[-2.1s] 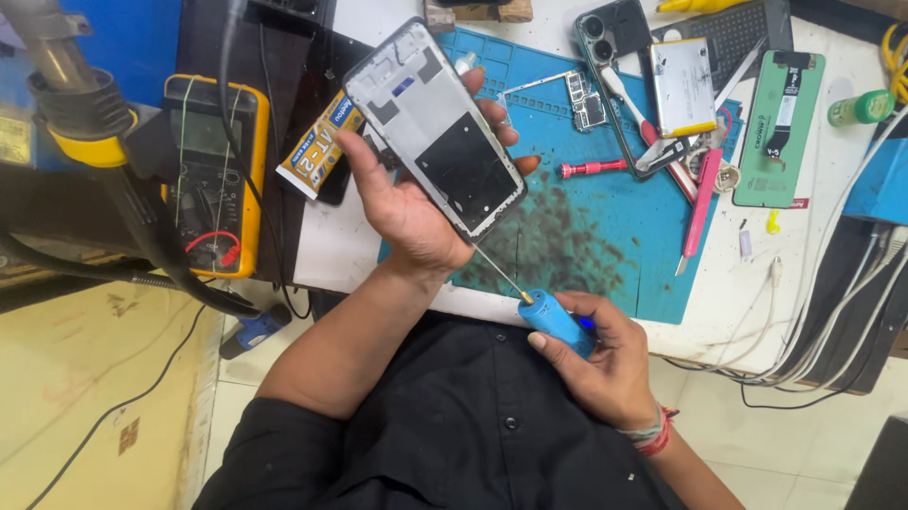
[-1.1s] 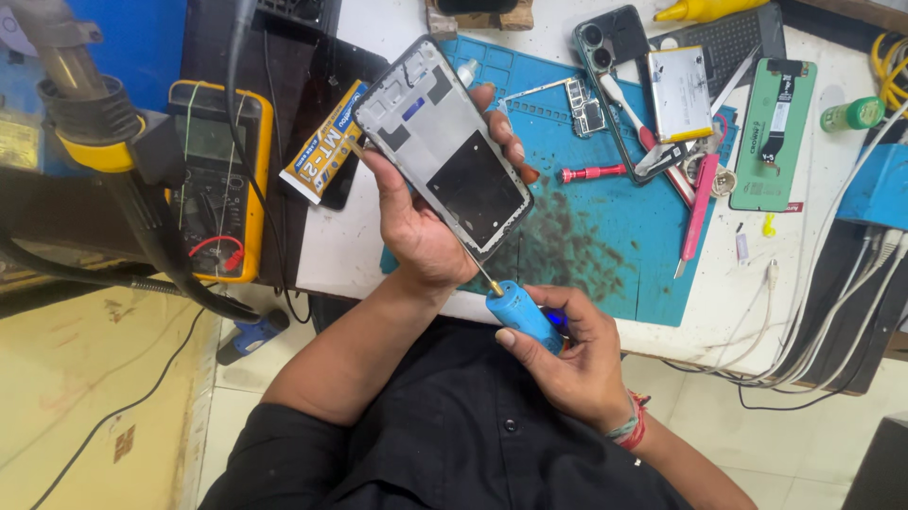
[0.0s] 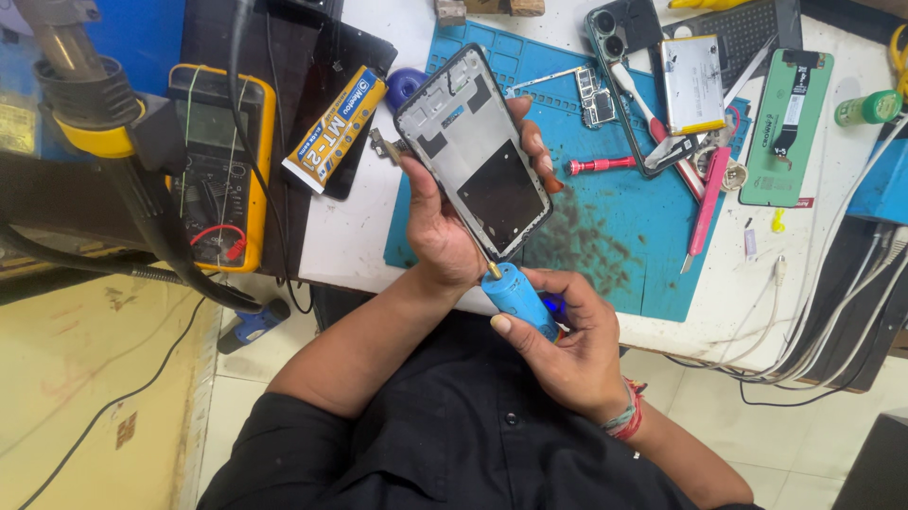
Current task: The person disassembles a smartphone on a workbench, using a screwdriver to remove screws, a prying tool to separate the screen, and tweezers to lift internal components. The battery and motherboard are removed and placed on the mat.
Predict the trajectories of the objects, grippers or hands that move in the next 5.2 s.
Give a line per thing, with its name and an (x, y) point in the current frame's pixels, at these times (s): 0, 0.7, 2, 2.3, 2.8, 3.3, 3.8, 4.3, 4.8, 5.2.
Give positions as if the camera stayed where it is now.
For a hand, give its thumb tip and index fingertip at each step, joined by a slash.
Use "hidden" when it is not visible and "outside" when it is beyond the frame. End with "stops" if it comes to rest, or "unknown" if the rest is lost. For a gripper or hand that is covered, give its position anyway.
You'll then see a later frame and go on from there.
smartphone chassis: (474, 150) (488, 155) (504, 164) (507, 168) (476, 169) (492, 145) (505, 144) (517, 147) (481, 157) (522, 204)
blue rotary glue remover tool: (518, 302) (519, 300) (521, 293) (521, 296) (549, 347) (553, 351) (538, 337) (525, 326) (746, 251) (789, 261)
left hand: (392, 164)/(518, 116) (411, 172)/(534, 123) (433, 182)/(552, 138) (440, 192)/(552, 136) (486, 247)/(470, 98) (530, 220)/(465, 126) (535, 222)/(481, 137) (542, 215)/(492, 140) (487, 216)/(448, 108) (506, 153)/(526, 140)
right hand: (500, 322)/(522, 278) (501, 320)/(522, 275) (502, 318)/(524, 269) (503, 323)/(524, 273) (543, 378)/(547, 322) (537, 374)/(550, 326) (522, 364)/(534, 316) (518, 354)/(522, 304) (714, 250)/(765, 242) (738, 242)/(679, 185)

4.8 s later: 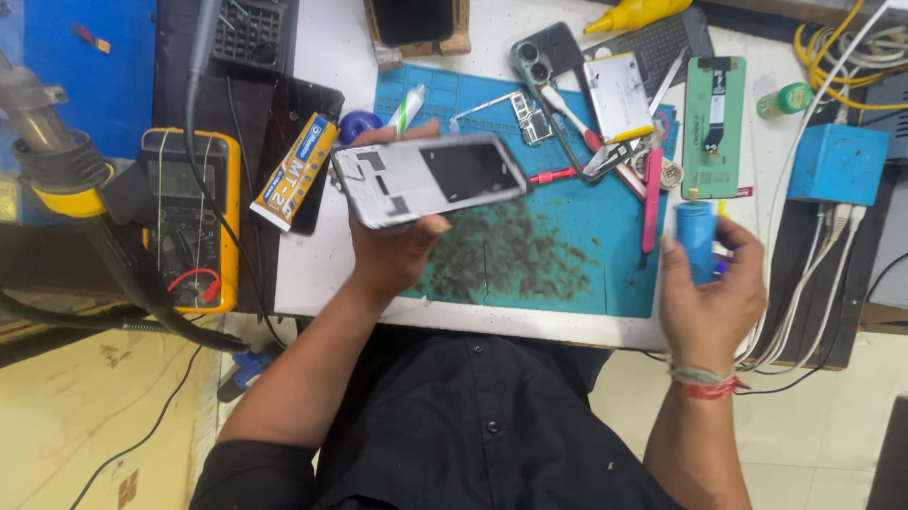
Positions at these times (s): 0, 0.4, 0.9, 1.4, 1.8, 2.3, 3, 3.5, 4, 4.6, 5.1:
smartphone chassis: (430, 180) (479, 219) (439, 190) (480, 203) (543, 297) (508, 281) (499, 272) (498, 253) (477, 274) (460, 271) (503, 252)
blue rotary glue remover tool: (695, 241) (730, 244) stops
pink utility knife: (651, 204) (651, 204) (651, 204) (651, 204) (651, 204) (651, 204) (651, 204) (662, 207) (541, 186) (524, 74) (528, 76)
phone motherboard with metal shields: hidden (500, 274) (476, 241) (523, 241) hidden hidden hidden hidden hidden hidden hidden
left hand: (439, 231)/(397, 140) (457, 174)/(475, 161) (403, 155)/(418, 137) (445, 188)/(460, 164) (522, 333)/(564, 324) (510, 365)/(478, 239) (495, 349)/(457, 245) (499, 333)/(462, 237) (477, 355)/(470, 310) (469, 353)/(454, 318) (503, 332)/(492, 295)
right hand: (666, 243)/(710, 231) (664, 229)/(612, 185) (598, 271)/(532, 265) (548, 302)/(512, 266) (583, 273)/(551, 264) (538, 280)/(519, 275) (558, 289)/(540, 252) (663, 222)/(689, 202) (558, 198)/(530, 216) (523, 93)/(495, 113) (528, 91)/(506, 92)

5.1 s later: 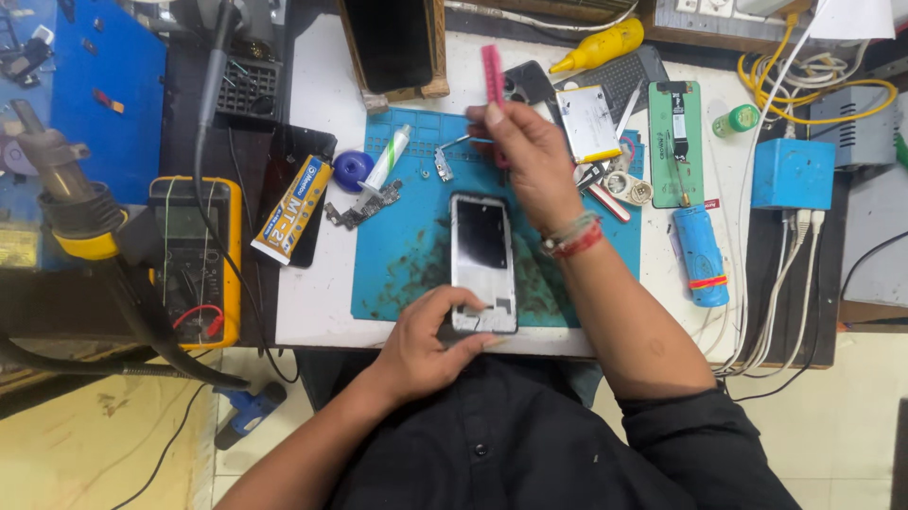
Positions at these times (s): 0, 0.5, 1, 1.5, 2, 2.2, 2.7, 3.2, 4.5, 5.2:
smartphone chassis: (482, 264) (471, 245) (453, 240) (468, 239) stops
pink utility knife: (497, 102) (569, 212) (510, 218) hidden hidden hidden hidden hidden (506, 195) (494, 191)
left hand: (487, 340)/(474, 305) (475, 346)/(464, 266) (423, 290)/(400, 212) (474, 316)/(447, 234) stops
right hand: (496, 115)/(477, 116) (565, 234)/(565, 189) (532, 205)/(516, 188) (462, 184)/(458, 176) (461, 185)/(458, 177) (461, 187)/(457, 179) (462, 196)/(457, 187) (459, 197)/(453, 188) (461, 184)/(458, 178) (456, 183)/(457, 179)

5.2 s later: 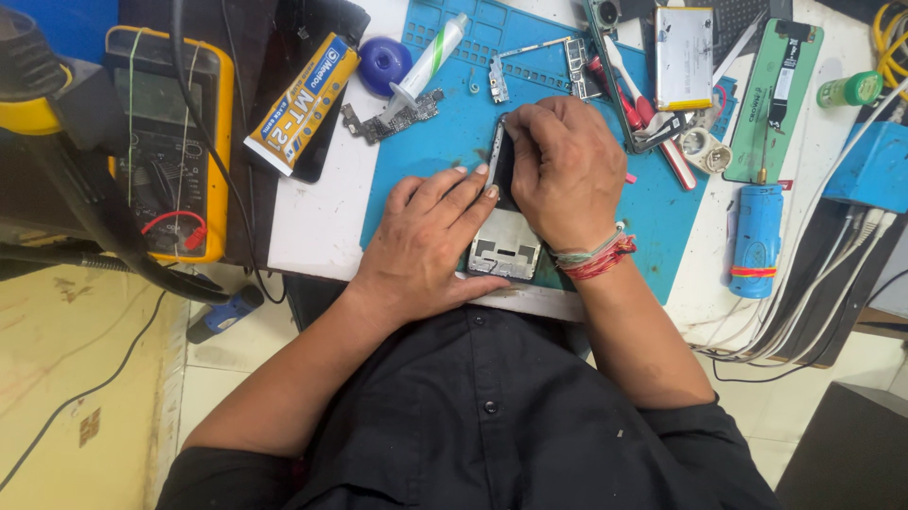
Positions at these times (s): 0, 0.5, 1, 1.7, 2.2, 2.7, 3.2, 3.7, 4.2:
smartphone chassis: (514, 198) (513, 198) (521, 199) (535, 218) stops
pink utility knife: (629, 178) (636, 193) (668, 186) stops
red precision screwdriver: (613, 86) (613, 86) (613, 86) (613, 86) (613, 67) (675, 92) (858, 80) (823, 135) (837, 211)
dark phone back housing: (633, 60) (633, 60) (633, 60) (633, 60) (633, 60) (695, 36) (700, 42) (643, 19) (643, 19)
silver battery with yellow edge: (682, 58) (682, 58) (682, 58) (682, 58) (682, 58) (714, 41) (684, 36) (662, 32) (662, 32)
L-shaped circuit board: (580, 69) (580, 69) (580, 69) (580, 69) (580, 69) (580, 69) (580, 69) (585, 138) (601, 121)
left hand: (504, 284)/(490, 190) (504, 284)/(490, 190) (517, 290)/(491, 204) (493, 265)/(471, 157) (492, 260)/(484, 155) (492, 258)/(483, 152) (499, 255)/(490, 163) (535, 158)/(549, 149) (564, 141)/(561, 129)
right hand: (515, 125)/(519, 119) (523, 150)/(525, 143) (542, 233)/(551, 209) (604, 189)/(611, 164) (616, 106)/(623, 77) (661, 82)/(667, 69) (859, 81)/(834, 60) outside/(836, 42) (876, 166)/(804, 155)

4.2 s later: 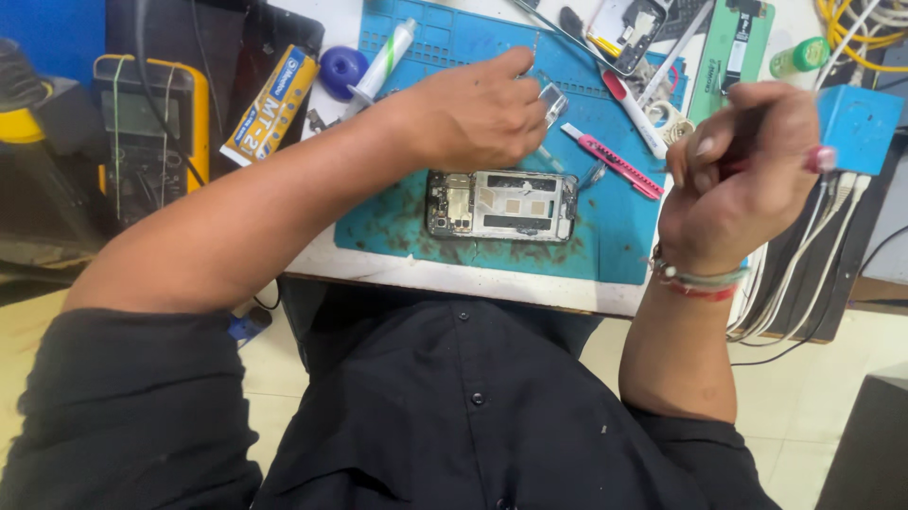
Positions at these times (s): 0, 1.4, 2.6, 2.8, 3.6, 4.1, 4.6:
smartphone chassis: (501, 205) (481, 200) (485, 200) (486, 198) (489, 200) (499, 179) (420, 218)
red precision screwdriver: (773, 162) (457, 168) (540, 97) (554, 139) (565, 198) (569, 217) (574, 162)
L-shaped circuit board: (549, 108) (536, 65) stops
phone motherboard with metal shields: (453, 203) (434, 196) (437, 197) (439, 195) (437, 199) (428, 182) (417, 163)
left hand: (516, 130)/(514, 120) (447, 234)/(411, 191) (450, 240)/(416, 188) (450, 238)/(419, 163) (449, 244)/(416, 150) (422, 192)/(394, 111) (365, 162)/(459, 146)
right hand: (801, 112)/(735, 111) (455, 167)/(464, 150) (534, 106)/(526, 86) (531, 140)/(524, 129) (530, 215)/(542, 185) (523, 216)/(534, 210) (562, 170)/(567, 151)

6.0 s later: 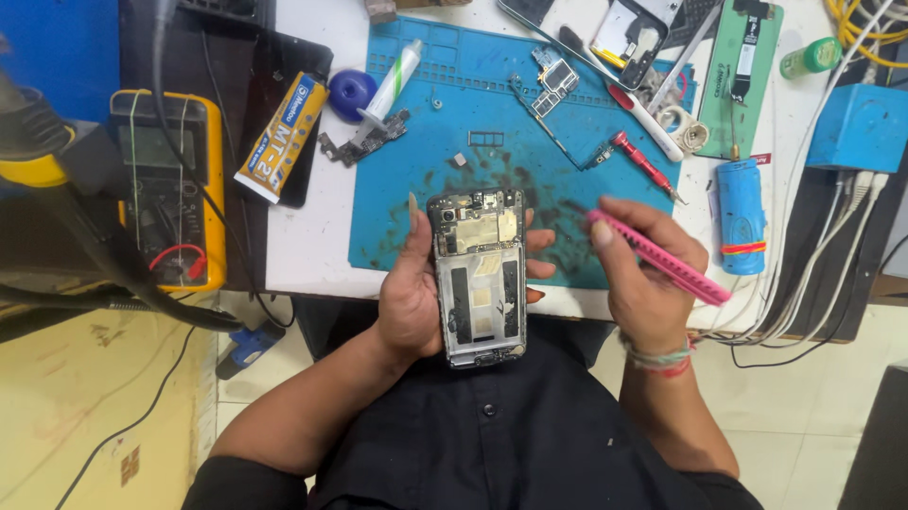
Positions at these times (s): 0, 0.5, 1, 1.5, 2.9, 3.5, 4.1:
smartphone chassis: (478, 278) (484, 287) (488, 289) (494, 292) (486, 253) (475, 250) (479, 259)
pink utility knife: (655, 256) (645, 255) (646, 248) (633, 236) (595, 248) (589, 239) (626, 249)
phone motherboard with metal shields: (477, 227) (486, 236) (492, 240) (500, 243) (470, 226) (471, 217) (508, 234)
left hand: (410, 209)/(523, 211) (420, 214)/(527, 225) (427, 219)/(528, 233) (435, 220)/(526, 235) (434, 258)/(502, 214) (410, 224)/(494, 200) (415, 205)/(501, 196)
right hand: (602, 223)/(607, 201) (581, 255)/(578, 237) (578, 255)/(573, 242) (583, 261)/(573, 252) (556, 236)/(547, 215) (564, 230)/(540, 216) (550, 227)/(547, 229)

